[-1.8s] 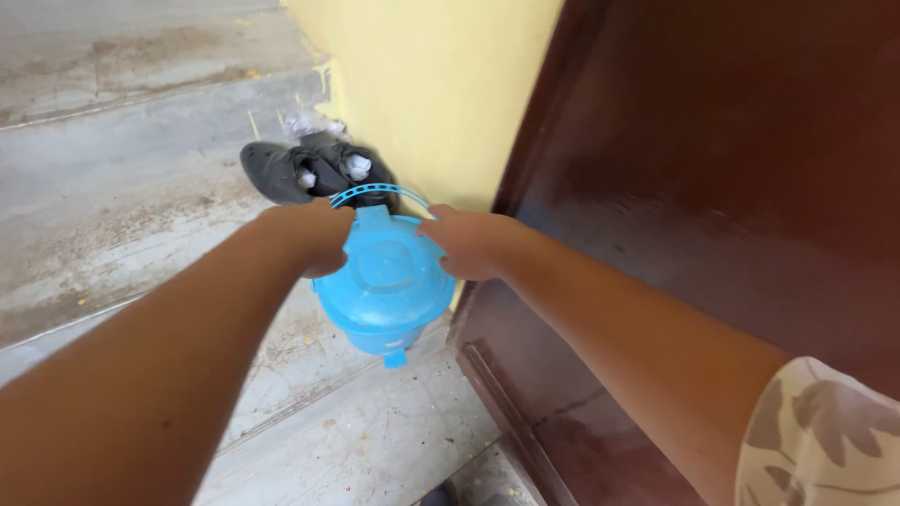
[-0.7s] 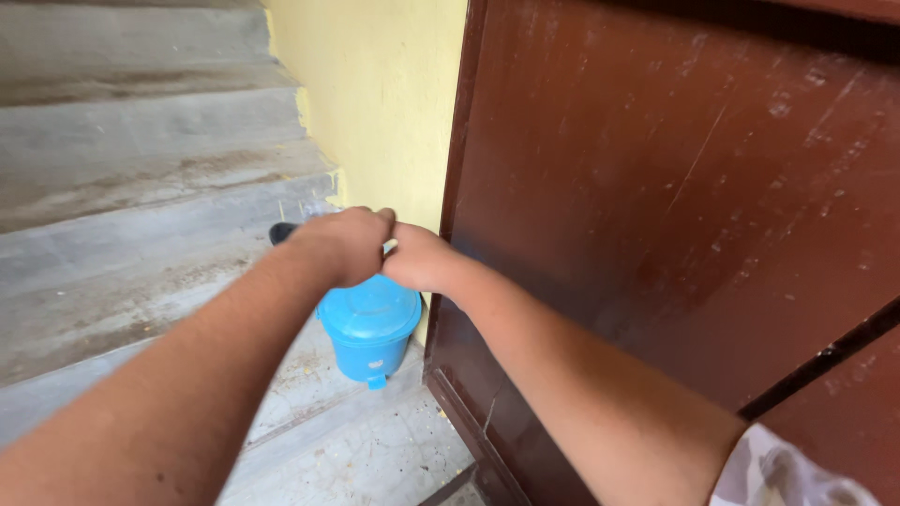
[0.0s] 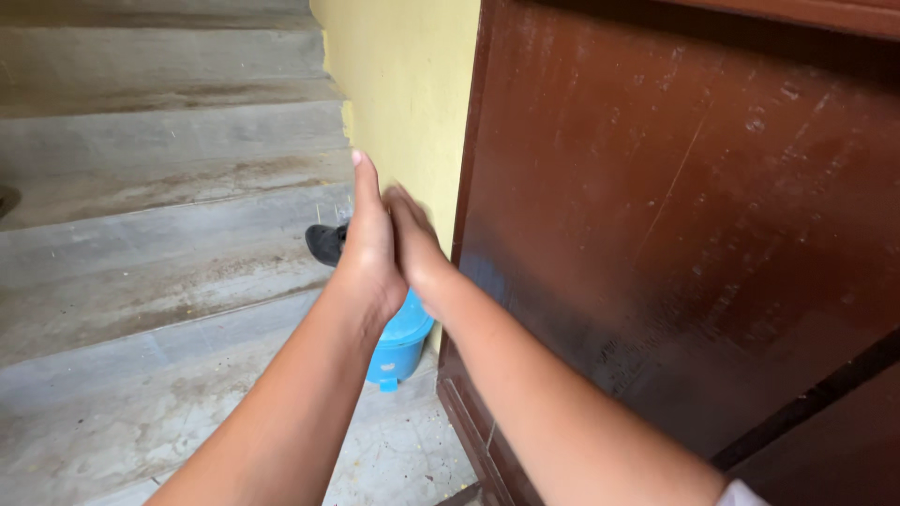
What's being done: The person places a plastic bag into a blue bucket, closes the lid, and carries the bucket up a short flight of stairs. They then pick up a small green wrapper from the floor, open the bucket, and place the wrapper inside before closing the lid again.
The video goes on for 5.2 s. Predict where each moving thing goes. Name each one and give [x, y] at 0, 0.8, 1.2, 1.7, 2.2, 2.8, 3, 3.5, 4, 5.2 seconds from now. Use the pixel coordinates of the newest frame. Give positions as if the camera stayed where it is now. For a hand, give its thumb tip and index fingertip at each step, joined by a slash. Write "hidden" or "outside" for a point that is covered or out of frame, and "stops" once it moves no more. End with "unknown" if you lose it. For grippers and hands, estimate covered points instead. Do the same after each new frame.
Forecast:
left hand: [352, 157]/[393, 164] [309, 127]/[354, 142] [373, 145]/[366, 111] [293, 104]/[337, 121] [338, 198]/[337, 182] [265, 222]/[265, 231] [231, 147]/[260, 155] [252, 125]/[292, 138] [211, 198]/[246, 213] unknown
right hand: [388, 185]/[379, 181] [353, 181]/[339, 186] [409, 79]/[346, 110] [357, 170]/[337, 182] [325, 152]/[324, 184] [275, 111]/[241, 114] [213, 147]/[180, 144] [320, 179]/[301, 200] [263, 176]/[231, 206] unknown

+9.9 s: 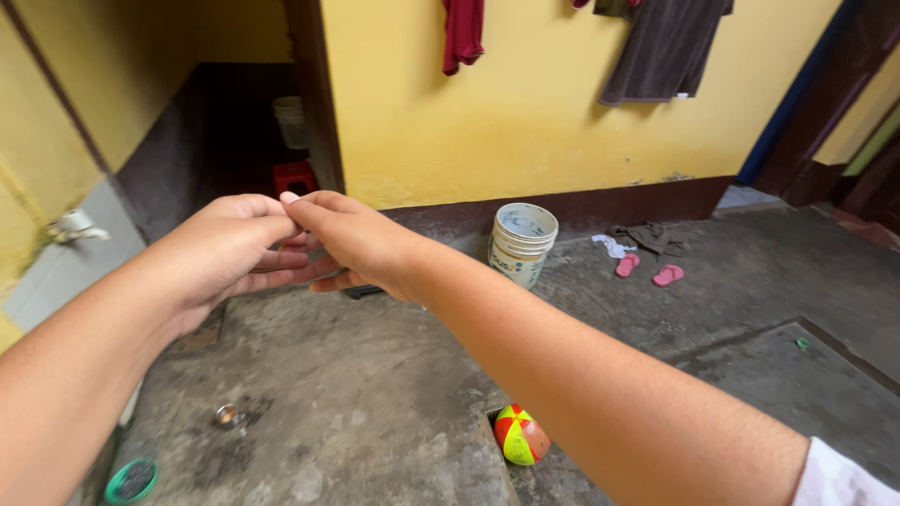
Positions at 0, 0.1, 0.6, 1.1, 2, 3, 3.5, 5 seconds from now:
left hand: [305, 213]/[314, 229] [340, 183]/[347, 198] [462, 100]/[465, 112] [600, 96]/[602, 107] [855, 112]/[852, 124] outside outside outside
right hand: [287, 197]/[287, 222] [326, 167]/[324, 194] [459, 83]/[456, 104] [600, 80]/[594, 100] [858, 93]/[847, 113] outside outside outside

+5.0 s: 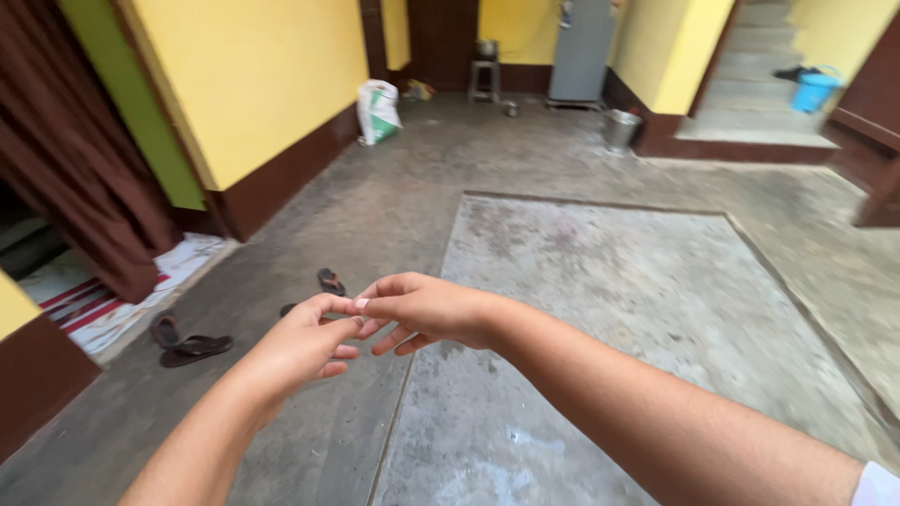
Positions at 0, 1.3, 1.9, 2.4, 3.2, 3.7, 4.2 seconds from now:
small green wrapper: hidden hidden hidden [625, 307] [617, 296] [631, 226] [664, 139]
left hand: [366, 313]/[365, 317] [543, 336]/[539, 341] [609, 330]/[604, 334] [618, 327]/[611, 323] [610, 300]/[603, 297] [632, 229]/[620, 227] [658, 134]/[652, 136]
right hand: [359, 307]/[358, 315] [576, 322]/[566, 334] [631, 310]/[627, 319] [630, 305]/[625, 300] [619, 295]/[622, 295] [636, 229]/[631, 231] [666, 145]/[664, 137]

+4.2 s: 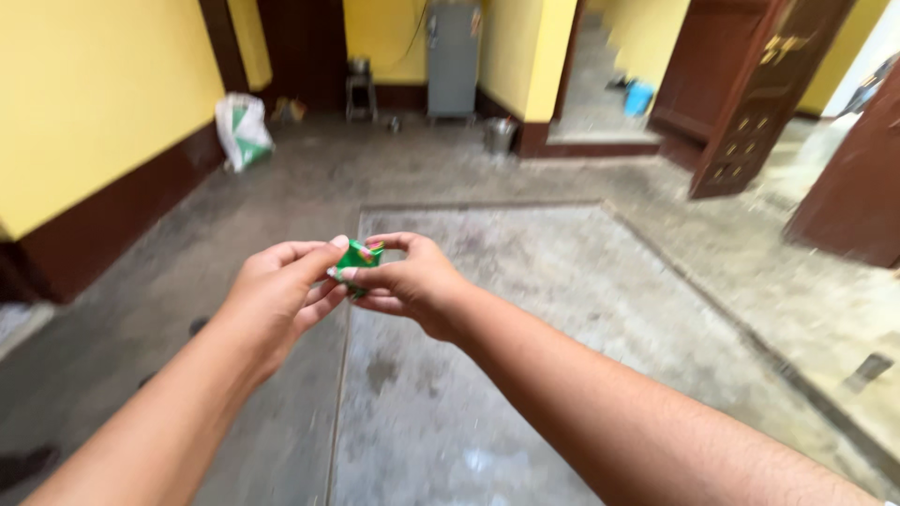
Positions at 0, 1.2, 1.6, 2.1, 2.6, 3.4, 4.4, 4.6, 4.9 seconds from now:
small green wrapper: [359, 260] hidden outside outside outside outside outside outside outside
left hand: [335, 257]/[337, 257] outside outside outside outside outside outside outside outside
right hand: [355, 276]/[369, 251] outside outside outside outside outside outside outside outside

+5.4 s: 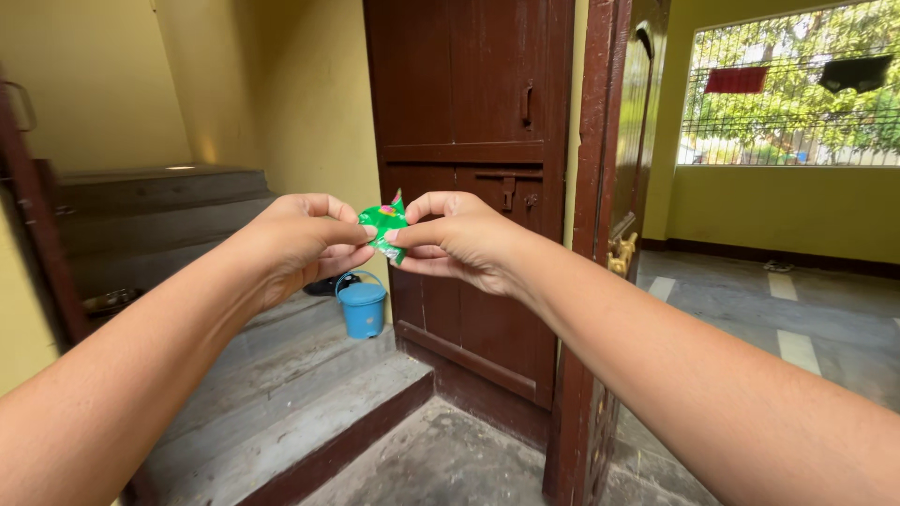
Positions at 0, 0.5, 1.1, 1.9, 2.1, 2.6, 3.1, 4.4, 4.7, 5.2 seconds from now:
small green wrapper: [382, 225] [364, 169] [358, 158] [380, 175] [387, 181] [394, 205] [395, 244] [424, 306] stops
blue bucket lid: [361, 294] [361, 294] [361, 294] [361, 294] [361, 294] [361, 294] [361, 294] [361, 294] [407, 316] [406, 308]
left hand: [367, 234]/[355, 229] [352, 173]/[345, 171] [347, 161]/[344, 160] [371, 177]/[370, 176] [378, 183]/[377, 183] [387, 207]/[386, 208] [388, 247]/[387, 247] [405, 326]/[400, 334] [406, 329]/[404, 339] [401, 318]/[399, 328]
right hand: [394, 239]/[407, 226] [373, 174]/[381, 168] [364, 162]/[371, 159] [384, 175]/[388, 173] [391, 182]/[394, 179] [397, 206]/[400, 204] [397, 244]/[400, 244] [426, 307]/[429, 305] stops

